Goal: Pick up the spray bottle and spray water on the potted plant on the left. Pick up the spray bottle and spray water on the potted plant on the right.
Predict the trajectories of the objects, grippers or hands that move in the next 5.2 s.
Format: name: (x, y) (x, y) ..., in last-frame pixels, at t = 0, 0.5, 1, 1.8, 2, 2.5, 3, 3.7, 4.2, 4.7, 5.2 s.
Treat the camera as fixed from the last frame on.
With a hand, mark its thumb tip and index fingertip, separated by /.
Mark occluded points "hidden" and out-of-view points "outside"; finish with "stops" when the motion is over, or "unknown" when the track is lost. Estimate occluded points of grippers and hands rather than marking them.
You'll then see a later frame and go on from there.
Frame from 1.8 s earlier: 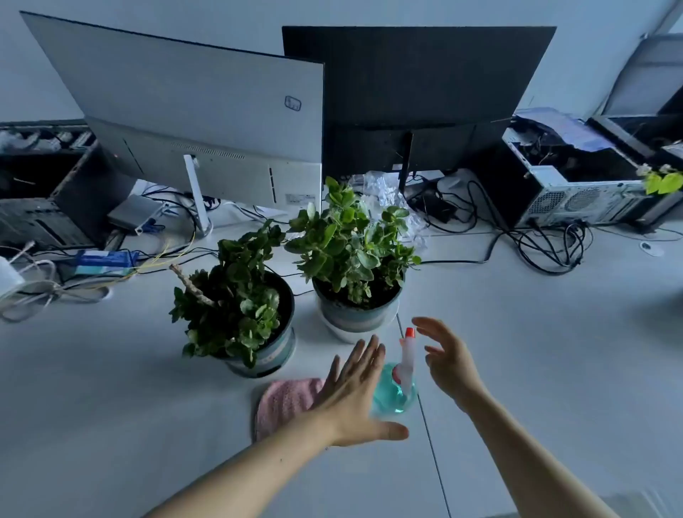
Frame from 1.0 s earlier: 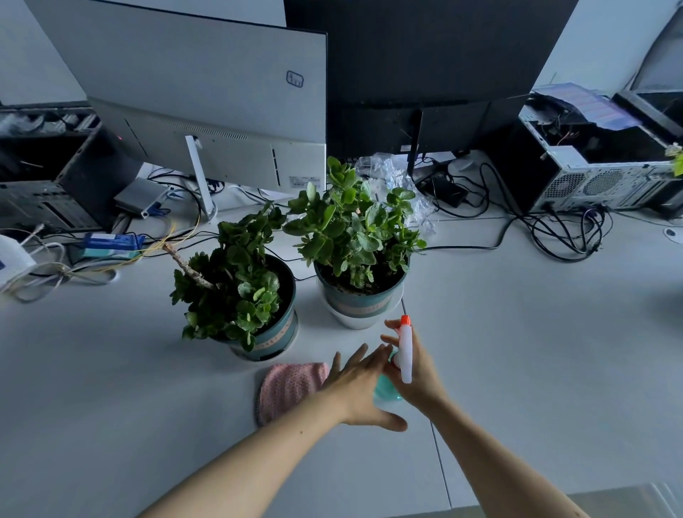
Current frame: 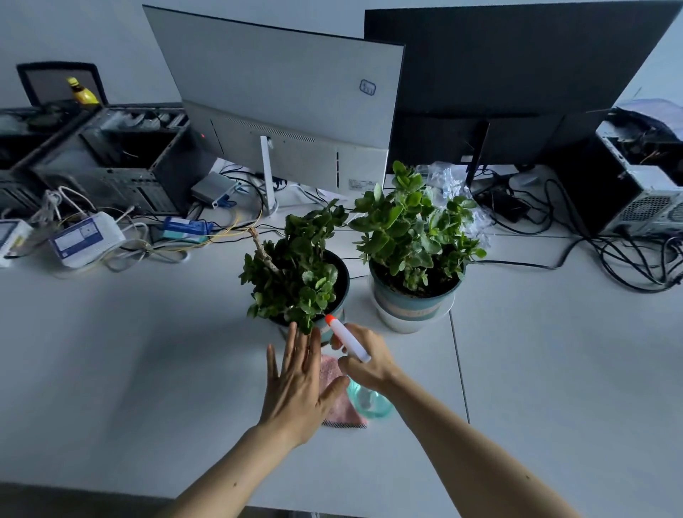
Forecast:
teal spray bottle with white and orange head: (363, 376) (366, 372) (369, 367) (366, 338) (365, 339) (327, 372) (345, 358) (343, 347) (328, 359) (380, 378) (424, 368)
left hand: (343, 372)/(313, 325) (344, 372)/(312, 324) (345, 371)/(314, 323) (339, 362)/(308, 320) (336, 362)/(303, 320) (296, 346)/(257, 307) (317, 359)/(272, 315) (332, 360)/(285, 316) (318, 356)/(272, 314) (347, 382)/(312, 325) (419, 340)/(391, 284)
right hand: (346, 363)/(337, 349) (349, 354)/(342, 341) (352, 352)/(348, 335) (356, 329)/(340, 280) (356, 333)/(339, 284) (320, 369)/(311, 314) (336, 352)/(327, 296) (340, 342)/(325, 291) (322, 359)/(317, 305) (374, 361)/(375, 322) (410, 334)/(410, 333)

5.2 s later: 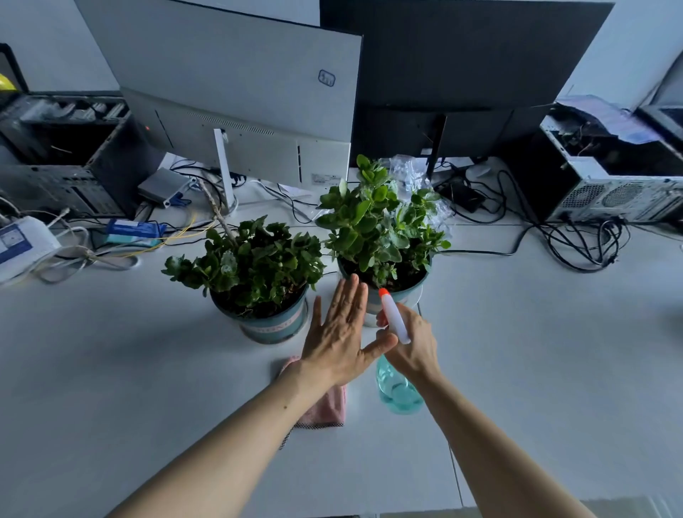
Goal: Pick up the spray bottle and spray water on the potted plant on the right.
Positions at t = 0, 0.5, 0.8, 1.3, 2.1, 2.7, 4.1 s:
teal spray bottle with white and orange head: (399, 363) (410, 361) (416, 361) (428, 335) (414, 343) (435, 341) (404, 353)
left hand: (392, 335)/(362, 280) (395, 335)/(365, 281) (395, 334)/(365, 281) (406, 329)/(370, 278) (390, 317)/(355, 270) (410, 344)/(367, 286) (389, 315)/(343, 267)
right hand: (383, 329)/(382, 328) (401, 331)/(399, 321) (406, 328)/(408, 321) (422, 323)/(423, 277) (406, 334)/(407, 288) (427, 330)/(434, 284) (393, 343)/(395, 300)

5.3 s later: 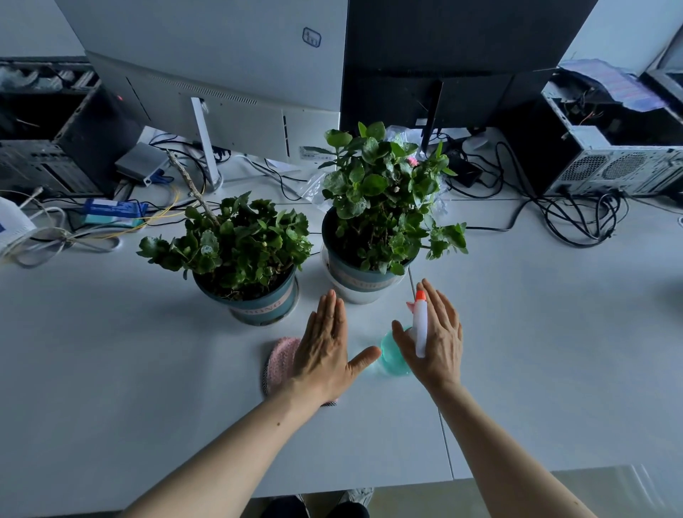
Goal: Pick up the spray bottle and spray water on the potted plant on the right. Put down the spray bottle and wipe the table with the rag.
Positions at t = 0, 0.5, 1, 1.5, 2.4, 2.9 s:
pink rag: (297, 371) (297, 371) (290, 363) (288, 318) (302, 344) (257, 380)
left hand: (377, 349)/(337, 296) (357, 354)/(318, 305) (298, 384)/(299, 345) (310, 357)/(308, 322) (322, 377)/(323, 338) (282, 408)/(279, 371)
right hand: (396, 325)/(417, 296) (375, 352)/(438, 345) (317, 391)/(313, 347) (317, 342)/(311, 310) (330, 368)/(335, 332) (294, 397)/(281, 356)

